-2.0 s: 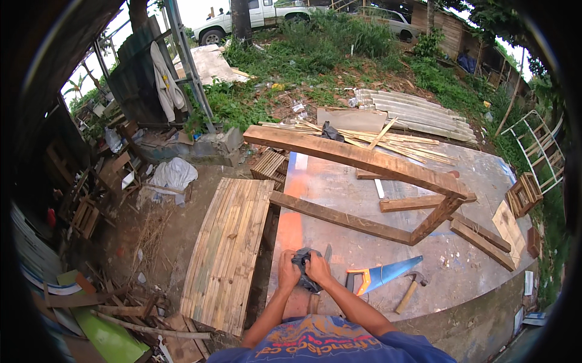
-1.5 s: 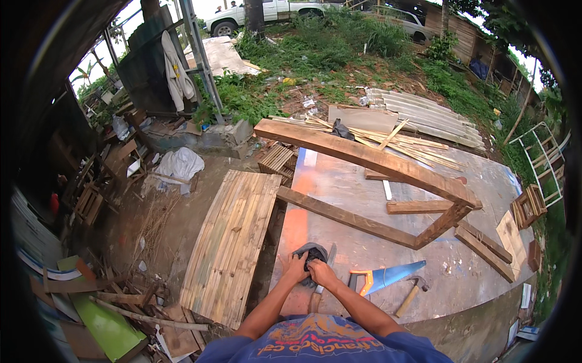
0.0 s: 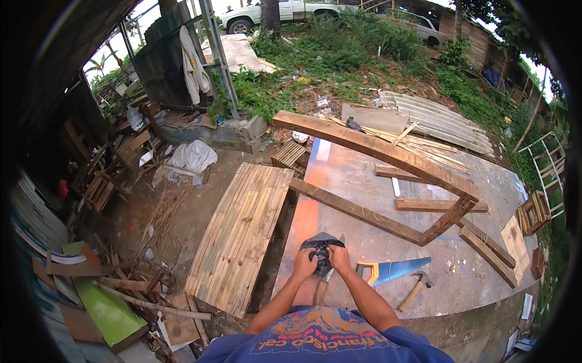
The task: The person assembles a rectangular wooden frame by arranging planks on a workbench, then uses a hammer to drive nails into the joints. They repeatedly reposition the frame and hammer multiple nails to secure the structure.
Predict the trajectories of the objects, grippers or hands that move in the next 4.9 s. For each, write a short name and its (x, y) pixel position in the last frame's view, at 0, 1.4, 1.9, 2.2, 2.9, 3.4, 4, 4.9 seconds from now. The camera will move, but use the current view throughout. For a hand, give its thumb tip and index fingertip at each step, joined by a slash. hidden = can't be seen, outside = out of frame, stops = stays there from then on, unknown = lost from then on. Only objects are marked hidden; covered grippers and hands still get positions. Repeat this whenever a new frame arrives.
claw hammer with wooden handle: (416, 289) (416, 289) (408, 287) (416, 289) (443, 277) (440, 288) (438, 298) (463, 268)
small metal nail: hidden (370, 311) (414, 282) (462, 227) (477, 186) stops
left hand: (315, 257)/(314, 250) (363, 304)/(364, 305) (407, 280)/(406, 276) (450, 231)/(447, 224) (467, 184)/(464, 183) stops
right hand: (328, 249)/(329, 249) (392, 305)/(389, 306) (398, 289)/(410, 288) (408, 289)/(412, 289) (438, 278)/(434, 280) (434, 287)/(431, 290) (431, 299)/(428, 301) (460, 271)/(450, 275)

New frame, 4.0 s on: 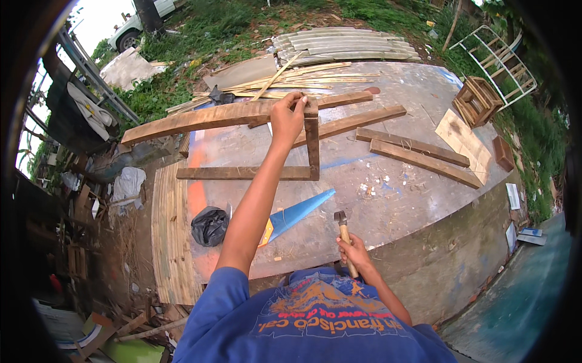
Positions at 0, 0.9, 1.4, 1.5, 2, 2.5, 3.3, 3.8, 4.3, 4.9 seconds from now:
claw hammer with wooden handle: (345, 236) (343, 199) (346, 96) (336, 84) (329, 85) (329, 86) (333, 85) (328, 86) (333, 74) (366, 11)
right hand: (337, 239)/(338, 240) (340, 204)/(333, 211) (344, 115)/(343, 126) (337, 97)/(339, 112) (331, 86)/(340, 106) (332, 82)/(341, 105) (336, 88)/(344, 112) (329, 90)/(342, 115) (336, 78)/(346, 106) (358, 22)/(358, 56)

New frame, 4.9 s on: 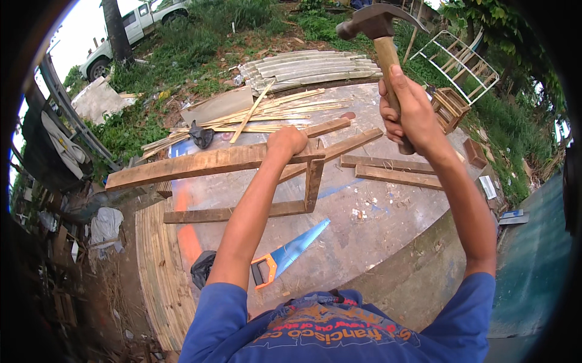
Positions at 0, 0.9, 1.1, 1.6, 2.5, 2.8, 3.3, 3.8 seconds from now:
claw hammer with wooden handle: (387, 61) (362, 78) (368, 64) (352, 91) (338, 126) (349, 106) (377, 56) (399, 36)
left hand: (301, 134)/(294, 137) (299, 134)/(293, 138) (300, 136)/(295, 140) (300, 137)/(296, 141) (300, 138)/(296, 140) (305, 128)/(293, 139) (290, 140)/(285, 141) (290, 140)/(284, 144)
right hand: (388, 77)/(380, 107) (371, 89)/(374, 123) (373, 74)/(370, 108) (357, 88)/(360, 110) (340, 117)/(352, 136) (351, 110)/(357, 133) (376, 70)/(370, 100) (395, 43)/(385, 73)

